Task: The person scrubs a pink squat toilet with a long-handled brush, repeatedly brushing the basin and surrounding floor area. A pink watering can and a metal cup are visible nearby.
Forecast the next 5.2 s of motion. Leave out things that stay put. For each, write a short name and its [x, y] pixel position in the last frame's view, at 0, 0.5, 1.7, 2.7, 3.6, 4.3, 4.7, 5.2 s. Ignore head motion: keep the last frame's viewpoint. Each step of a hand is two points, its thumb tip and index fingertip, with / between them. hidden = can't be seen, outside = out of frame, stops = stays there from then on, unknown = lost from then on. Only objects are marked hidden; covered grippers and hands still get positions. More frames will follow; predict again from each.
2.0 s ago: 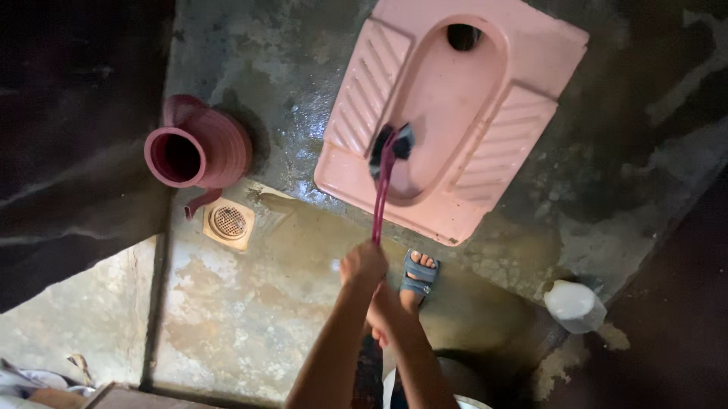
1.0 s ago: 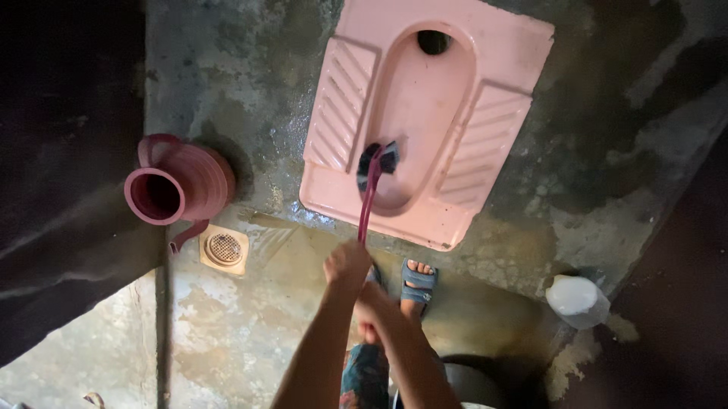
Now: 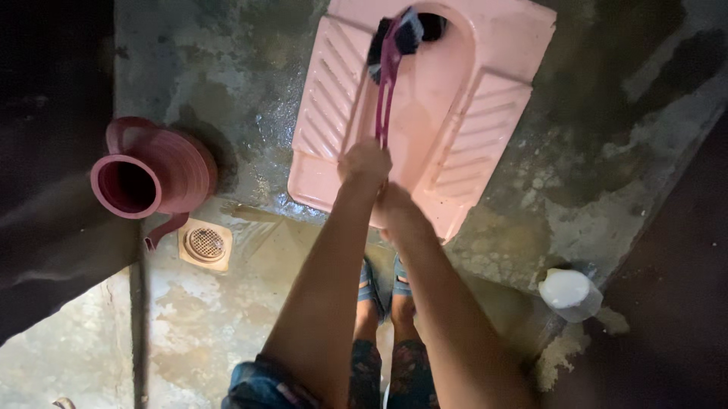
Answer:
magenta long-handled toilet brush: [383, 114] [365, 201] [362, 209] [371, 203] [343, 187] [382, 199] [374, 184] [361, 184]
left hand: [386, 151]/[376, 154] [368, 240]/[360, 247] [366, 244]/[356, 246] [378, 235]/[369, 243] [376, 192]/[387, 213] [419, 208]/[429, 223] [413, 191]/[415, 200] [396, 192]/[402, 207]
right hand: [363, 200]/[371, 210] [350, 278]/[362, 277] [335, 280]/[345, 267] [348, 278]/[367, 277] [395, 253]/[389, 212] [441, 257]/[421, 224] [436, 243]/[420, 210] [410, 240]/[402, 214]

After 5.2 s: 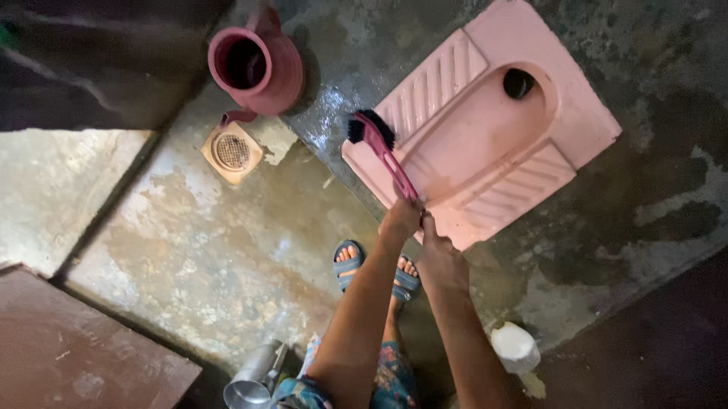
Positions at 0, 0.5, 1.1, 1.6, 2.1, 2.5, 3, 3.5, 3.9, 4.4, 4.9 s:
magenta long-handled toilet brush: [400, 177] [404, 186] [406, 197] [425, 200] [409, 182] [406, 192] [416, 212] [404, 201] [398, 179] [400, 231] [392, 231]
left hand: [422, 199]/[416, 214] [428, 214]/[418, 224] [426, 222]/[411, 212] [433, 216]/[434, 213] [414, 197]/[413, 204] [414, 207]/[415, 214] [429, 235]/[427, 236] [412, 220]/[405, 223] [404, 194]/[402, 196] [406, 251]/[403, 253] [406, 253]/[398, 258]
right hand: [424, 244]/[428, 219] [425, 253]/[434, 233] [436, 258]/[426, 265] [463, 257]/[455, 265] [441, 244]/[431, 260] [428, 252]/[422, 268] [440, 279]/[430, 290] [431, 268]/[424, 282] [425, 237]/[411, 247] [428, 297]/[411, 304] [429, 298]/[413, 306]

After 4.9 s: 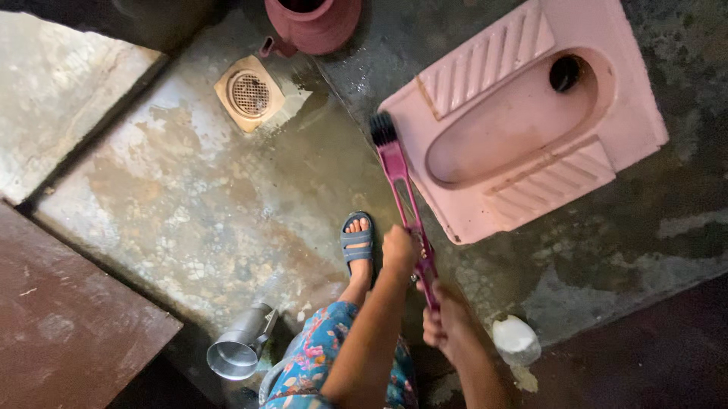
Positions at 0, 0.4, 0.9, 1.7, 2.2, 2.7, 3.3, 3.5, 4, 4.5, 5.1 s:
magenta long-handled toilet brush: [407, 207] [405, 168] [426, 204] [408, 176] [420, 215] [417, 210] [409, 163] [426, 218] [408, 179] [413, 175] [413, 173]
left hand: [415, 232]/[405, 236] [409, 189]/[401, 195] [426, 224]/[420, 225] [411, 194]/[403, 200] [428, 244]/[429, 240] [426, 246]/[419, 245] [415, 185]/[404, 185] [428, 248]/[421, 246] [412, 205]/[406, 212] [417, 199]/[411, 208] [416, 207]/[411, 210]
right hand: [438, 282]/[420, 288] [432, 242]/[413, 247] [446, 275]/[428, 281] [420, 252]/[412, 260] [441, 296]/[429, 300] [434, 297]/[420, 302] [431, 243]/[420, 250] [438, 302]/[424, 310] [429, 263]/[415, 269] [427, 255]/[419, 262] [428, 255]/[423, 267]

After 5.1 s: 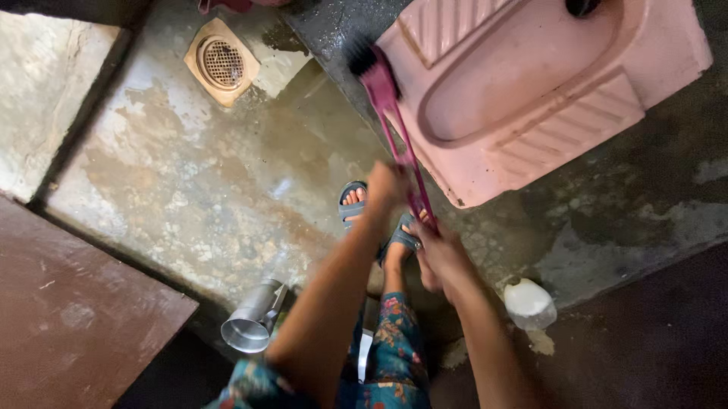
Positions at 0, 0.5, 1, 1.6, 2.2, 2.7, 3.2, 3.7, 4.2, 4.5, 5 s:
magenta long-handled toilet brush: [398, 139] [412, 185] [408, 174] [410, 126] [414, 128] [416, 116] [427, 157] [420, 174] [410, 171] [422, 185] [406, 187]
left hand: [408, 174]/[403, 179] [421, 212]/[418, 217] [417, 211]/[414, 208] [416, 158]/[413, 159] [425, 163]/[424, 166] [425, 150]/[425, 152] [435, 186]/[427, 184] [434, 208]/[427, 209] [425, 198]/[416, 200] [438, 212]/[433, 214] [422, 223]/[415, 221]
right hand: [419, 223]/[417, 236] [440, 268]/[431, 274] [437, 265]/[421, 265] [426, 204]/[418, 210] [434, 221]/[433, 222] [434, 206]/[435, 191] [439, 241]/[440, 233] [440, 264]/[441, 260] [433, 243]/[425, 231] [449, 267]/[438, 260] [435, 272]/[426, 270]

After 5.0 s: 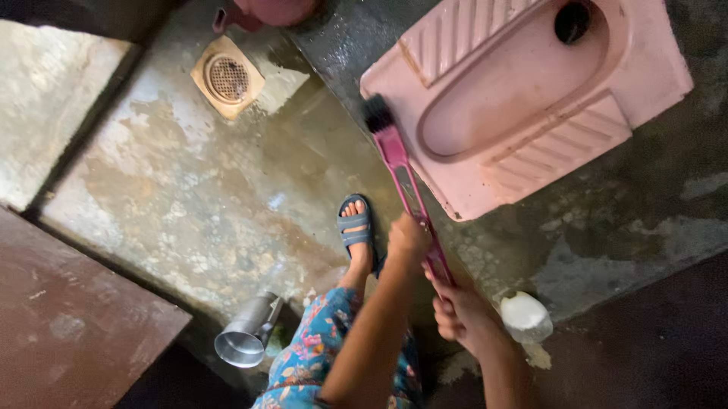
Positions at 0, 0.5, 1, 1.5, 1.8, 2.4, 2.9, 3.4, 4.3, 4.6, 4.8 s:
magenta long-handled toilet brush: [409, 193] [406, 149] [427, 157] [432, 206] [406, 132] [433, 141] [436, 165] [423, 164] [423, 141] [436, 166] [435, 170]
left hand: [424, 229]/[418, 227] [418, 178]/[412, 178] [437, 187]/[433, 193] [446, 236]/[443, 236] [417, 165]/[410, 158] [444, 186]/[440, 184] [445, 203]/[438, 199] [433, 188]/[422, 186] [431, 174]/[427, 176] [444, 205]/[437, 198] [441, 208]/[436, 205]
right hand: [435, 278]/[427, 276] [425, 230]/[418, 235] [448, 239]/[446, 247] [457, 287]/[451, 293] [423, 215]/[422, 226] [445, 234]/[449, 236] [445, 249]/[444, 236] [437, 244]/[443, 237] [436, 212]/[436, 213] [445, 255]/[443, 250] [445, 254]/[441, 249]

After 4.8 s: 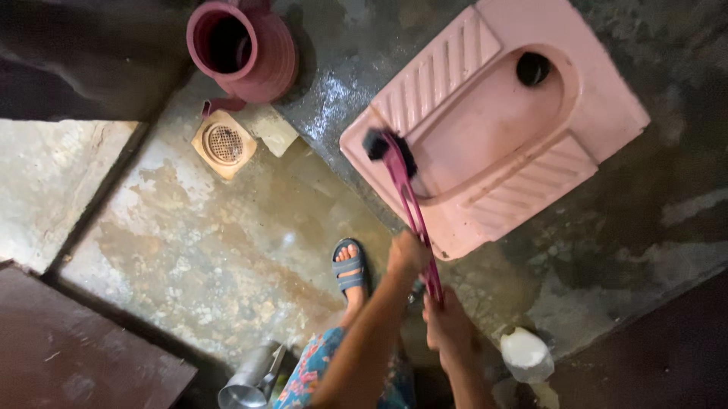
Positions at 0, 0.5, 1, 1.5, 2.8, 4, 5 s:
magenta long-handled toilet brush: [413, 211] [418, 218] [438, 178] [432, 177] [451, 133] [433, 173] [473, 132]
left hand: [425, 246]/[420, 244] [430, 258]/[426, 254] [431, 201]/[418, 207] [426, 212]/[417, 209] [445, 164]/[431, 172] [422, 210]/[413, 219] [451, 165]/[457, 183]
right hand: [427, 293]/[424, 288] [429, 302]/[426, 297] [402, 259]/[414, 263] [393, 262]/[400, 266] [413, 227]/[413, 234] [412, 246]/[410, 259] [427, 215]/[430, 220]

